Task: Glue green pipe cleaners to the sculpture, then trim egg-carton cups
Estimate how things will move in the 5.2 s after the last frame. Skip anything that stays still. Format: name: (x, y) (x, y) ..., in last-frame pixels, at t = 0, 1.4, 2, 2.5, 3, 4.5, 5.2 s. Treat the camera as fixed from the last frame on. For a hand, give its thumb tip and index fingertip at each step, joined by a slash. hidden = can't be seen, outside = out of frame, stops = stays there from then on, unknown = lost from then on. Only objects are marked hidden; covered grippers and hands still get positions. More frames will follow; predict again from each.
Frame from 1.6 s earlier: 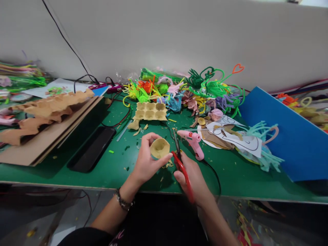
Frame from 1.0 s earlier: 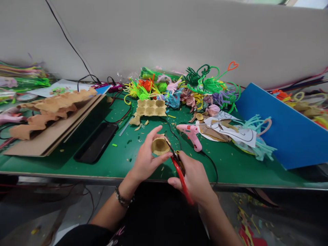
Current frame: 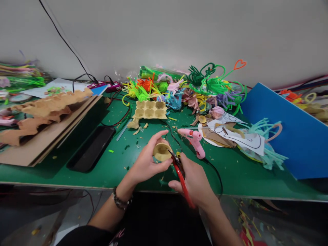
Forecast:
tan egg-carton cup: (162, 152) (160, 161) (161, 157) (161, 163) (162, 159) (167, 152) (164, 166)
red-handled scissors: (179, 170) (178, 182) (181, 172) (180, 178) (184, 178) (181, 168) (182, 182)
left hand: (170, 158)/(169, 132) (167, 172)/(168, 140) (169, 166)/(167, 141) (169, 173)/(168, 141) (167, 167)/(170, 147) (161, 143)/(168, 132) (158, 162)/(166, 138)
right hand: (163, 179)/(175, 168) (166, 188)/(171, 179) (170, 178)/(176, 170) (163, 184)/(178, 176) (173, 186)/(178, 177) (169, 175)/(178, 167) (168, 188)/(180, 184)

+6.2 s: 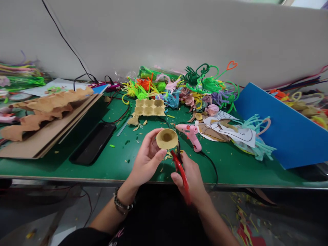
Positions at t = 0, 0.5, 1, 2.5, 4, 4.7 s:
tan egg-carton cup: (167, 139) (168, 136) (168, 139) (161, 139) (163, 154) (168, 158)
red-handled scissors: (180, 164) (181, 157) (182, 160) (175, 159) (177, 174) (186, 165)
left hand: (167, 148)/(165, 131) (170, 145)/(164, 131) (171, 149)/(164, 134) (156, 137)/(162, 127) (163, 155)/(166, 136) (168, 159)/(172, 137)
right hand: (171, 175)/(173, 164) (171, 157)/(179, 163) (172, 159)/(176, 161) (167, 167)/(170, 161) (166, 187)/(174, 172) (172, 165)/(174, 167)

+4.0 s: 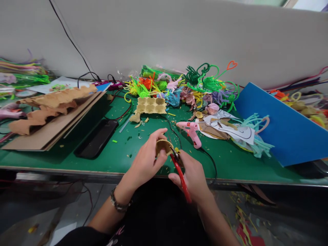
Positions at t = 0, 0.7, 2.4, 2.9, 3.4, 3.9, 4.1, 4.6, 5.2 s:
tan egg-carton cup: (164, 148) (169, 151) (173, 156) (165, 159) (167, 152) (168, 146) (165, 141) (171, 144) (170, 145)
red-handled scissors: (177, 166) (186, 157) (191, 158) (178, 160) (179, 153) (184, 148) (187, 148) (182, 157) (182, 160)
left hand: (164, 148)/(167, 130) (169, 152)/(173, 131) (86, 143)/(76, 133) (159, 157)/(168, 149) (165, 147)/(171, 147) (165, 150)/(168, 142) (160, 143)/(163, 136) (167, 150)/(170, 139) (166, 154)/(167, 140)
right hand: (167, 176)/(174, 165) (173, 157)/(174, 160) (179, 156)/(183, 167) (172, 162)/(174, 166) (173, 154)/(173, 158) (175, 148)/(177, 154) (177, 150)/(177, 153) (173, 159)/(174, 156) (169, 166)/(171, 151)

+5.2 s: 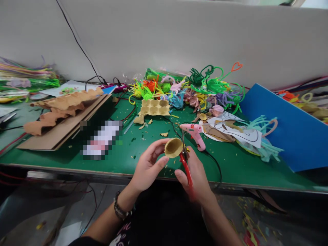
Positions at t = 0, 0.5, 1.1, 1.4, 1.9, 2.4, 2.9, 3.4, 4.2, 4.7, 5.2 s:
tan egg-carton cup: (174, 148) (173, 150) (172, 144) (172, 141) (172, 146) (170, 152) (169, 153) (169, 145) (172, 143) (172, 150) (172, 154)
red-handled scissors: (186, 163) (186, 165) (186, 157) (185, 155) (186, 160) (185, 166) (185, 170) (184, 160) (185, 158) (186, 165) (186, 167)
left hand: (170, 156)/(171, 142) (169, 157)/(171, 143) (168, 150)/(172, 138) (167, 147)/(172, 134) (167, 153)/(172, 138) (163, 158)/(170, 143) (164, 160)/(171, 146) (163, 151)/(169, 138) (168, 150)/(173, 137) (167, 156)/(173, 143) (166, 160)/(174, 146)
right hand: (173, 168)/(175, 153) (173, 164)/(185, 162) (174, 159)/(185, 161) (173, 162)/(182, 152) (173, 168)/(185, 160) (171, 180)/(182, 160) (173, 181)/(185, 170) (173, 165)/(186, 165) (176, 162)/(181, 159) (178, 173)/(178, 162) (173, 175)/(181, 158)

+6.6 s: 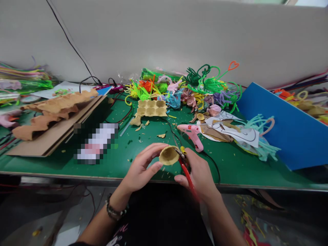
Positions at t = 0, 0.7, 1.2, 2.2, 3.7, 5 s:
tan egg-carton cup: (169, 155) (166, 171) (170, 172) (163, 156) (157, 162) (160, 157)
red-handled scissors: (185, 168) (185, 182) (186, 181) (178, 167) (175, 174) (176, 170)
left hand: (163, 162)/(172, 148) (160, 177)/(171, 162) (163, 178)/(173, 165) (169, 163)/(166, 149) (167, 170)/(166, 156) (171, 158)/(164, 150)
right hand: (172, 174)/(182, 164) (173, 200)/(183, 177) (175, 197)/(182, 181) (165, 167)/(177, 167) (163, 189)/(173, 171) (166, 179)/(174, 169)

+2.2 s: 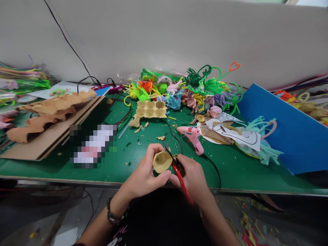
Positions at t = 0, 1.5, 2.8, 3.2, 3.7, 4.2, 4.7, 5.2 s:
tan egg-carton cup: (162, 161) (156, 168) (158, 162) (161, 166) (159, 168) (155, 161) (158, 160) (159, 161)
red-handled scissors: (178, 172) (174, 180) (176, 176) (177, 179) (176, 180) (174, 174) (176, 175) (177, 176)
left hand: (168, 169)/(166, 154) (166, 179)/(165, 162) (170, 163)/(163, 155) (171, 169)/(164, 161) (172, 171)/(163, 162) (165, 161)/(158, 154) (170, 162)/(161, 152) (169, 162)/(161, 154)
right hand: (164, 173)/(177, 171) (161, 198)/(173, 177) (164, 187)/(174, 174) (166, 191)/(177, 180) (161, 195)/(170, 173) (162, 184)/(173, 170) (163, 183)/(172, 169) (165, 188)/(174, 173)

